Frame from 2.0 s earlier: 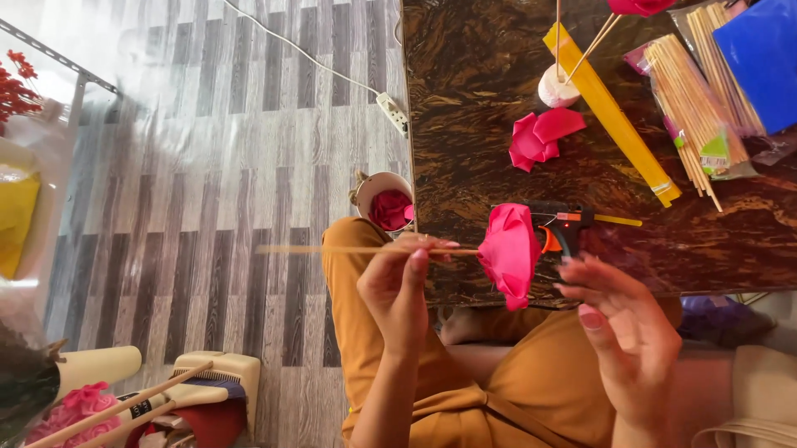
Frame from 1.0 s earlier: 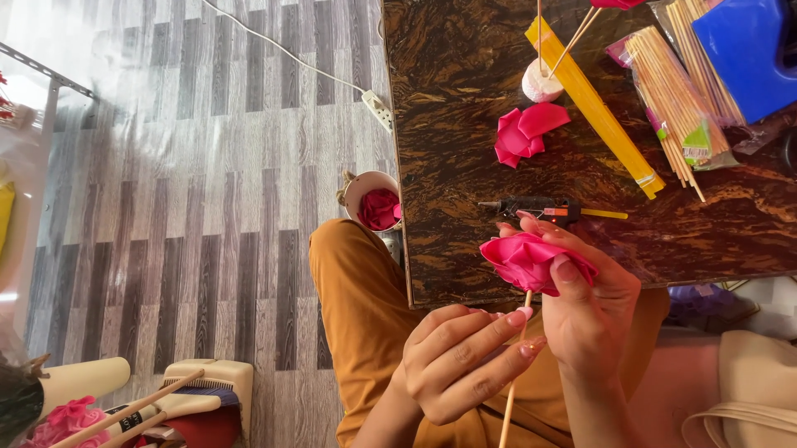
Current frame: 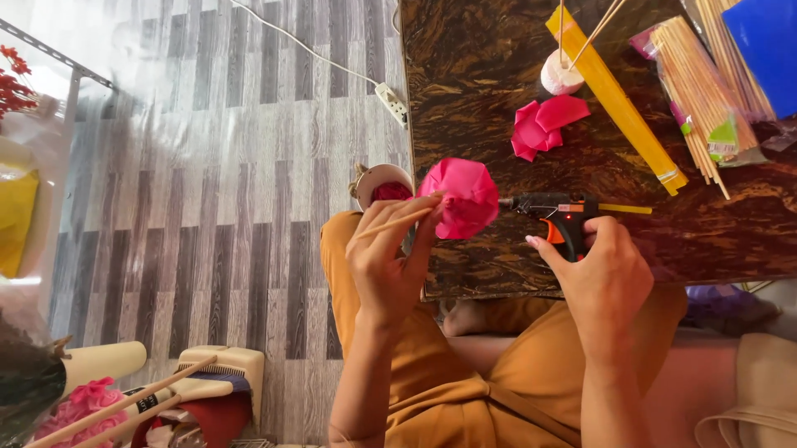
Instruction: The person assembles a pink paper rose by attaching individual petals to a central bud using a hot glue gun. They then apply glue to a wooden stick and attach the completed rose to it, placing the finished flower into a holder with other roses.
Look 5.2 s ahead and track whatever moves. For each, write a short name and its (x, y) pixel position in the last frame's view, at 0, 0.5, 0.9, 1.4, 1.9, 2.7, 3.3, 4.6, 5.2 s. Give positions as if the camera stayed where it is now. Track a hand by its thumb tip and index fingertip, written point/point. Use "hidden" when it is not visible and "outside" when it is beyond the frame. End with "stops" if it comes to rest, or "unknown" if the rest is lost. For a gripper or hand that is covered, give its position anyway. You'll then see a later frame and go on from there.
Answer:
pink rose on a wooden stick: (460, 198) (471, 194) (501, 192) (504, 192) (503, 192) (505, 190) (505, 194) (499, 198) (497, 205)
black hot glue gun with orange trigger: (560, 214) (642, 196) (612, 166) (610, 163) (608, 164) (612, 162) (612, 166) (605, 166) (604, 171)
left hand: (441, 206)/(441, 206) (455, 195)/(456, 192) (500, 182)/(500, 169) (499, 188)/(504, 170) (498, 188)/(501, 173) (504, 188)/(503, 175) (503, 187)/(507, 172) (491, 184)/(510, 154) (487, 181)/(504, 142)
right hand: (538, 244)/(589, 230) (611, 218)/(651, 208) (596, 184)/(636, 198) (595, 184)/(639, 176) (598, 187)/(642, 171) (599, 187)/(645, 170) (598, 192)/(645, 165) (593, 194)/(640, 169) (600, 197)/(641, 169)

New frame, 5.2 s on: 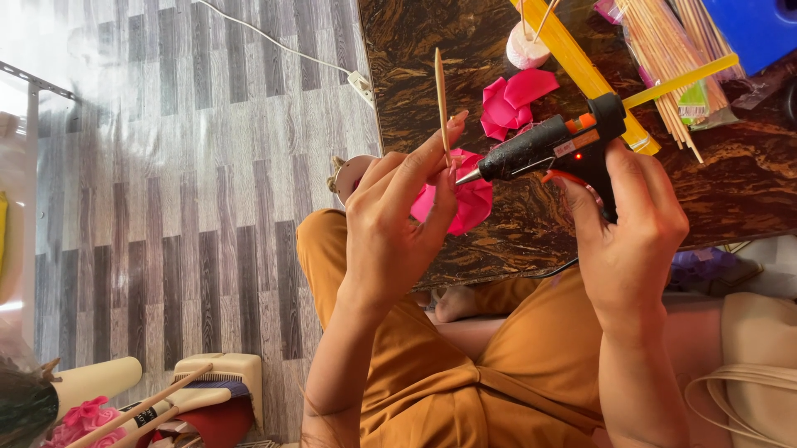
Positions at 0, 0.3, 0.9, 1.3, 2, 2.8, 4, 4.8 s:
left hand: (444, 166)/(453, 124) (443, 172)/(459, 141) (434, 180)/(452, 166) (437, 181)/(455, 165) (436, 181)/(449, 172) (440, 176)/(447, 171) (450, 173)/(443, 166) (456, 171)/(441, 163)

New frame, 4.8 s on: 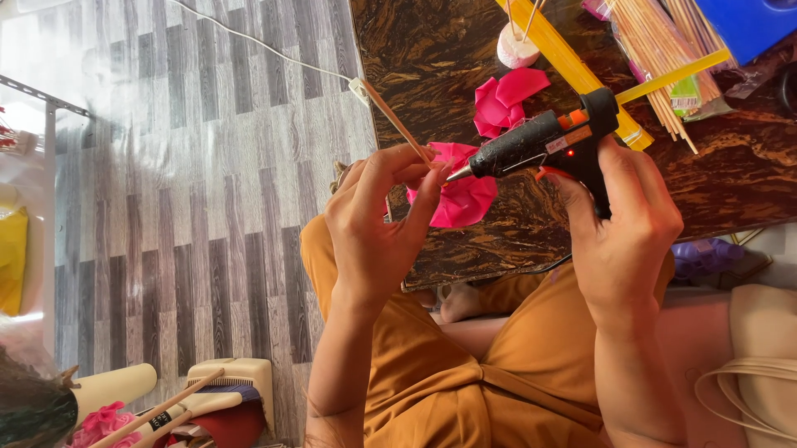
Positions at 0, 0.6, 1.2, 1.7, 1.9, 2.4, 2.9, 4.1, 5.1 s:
pink rose on a wooden stick: (455, 187) (452, 188) (459, 193) (461, 192) (458, 182) (391, 172) (399, 203) (547, 243) (558, 41)
black hot glue gun with orange trigger: (557, 141) (560, 144) (558, 152) (564, 156) (574, 159) (568, 148) (511, 181) stops
left hand: (441, 169)/(426, 161) (435, 168)/(421, 166) (436, 165)/(414, 174) (434, 164)/(415, 173) (421, 157)/(405, 177) (315, 160)/(310, 178) (371, 185)/(381, 177) (510, 212)/(535, 240) (513, 64)/(510, 31)
right hand: (556, 170)/(592, 138) (551, 174)/(593, 145) (539, 181)/(591, 154) (539, 186)/(595, 163) (542, 187)/(582, 172) (551, 175)/(574, 165) (493, 205)/(537, 184) (533, 196)/(521, 178) (513, 41)/(511, 38)

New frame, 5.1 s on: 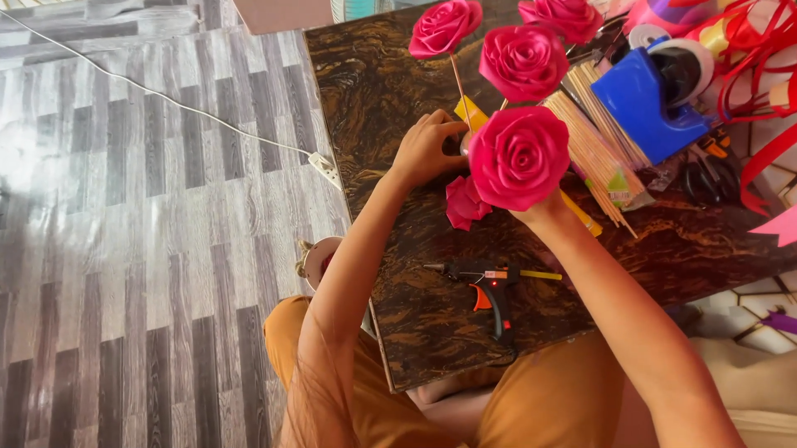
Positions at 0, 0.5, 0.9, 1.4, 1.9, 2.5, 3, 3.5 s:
pink rose on a wooden stick: (518, 158) (533, 124) (488, 129) (482, 122) (460, 117) (460, 117) (443, 120) (438, 119)
left hand: (475, 165)/(469, 136) (480, 172)/(467, 140) (477, 159)/(460, 145) (470, 158)/(455, 146) (467, 158)/(456, 148) (467, 161)/(457, 150) (469, 160)/(458, 145) (431, 194)/(423, 173)
right hand: (478, 154)/(476, 152) (489, 164)/(488, 165) (484, 156)/(484, 160) (483, 153)/(483, 162) (482, 151)/(482, 164) (477, 152)/(478, 164) (470, 159)/(476, 156) (534, 198)/(534, 186)

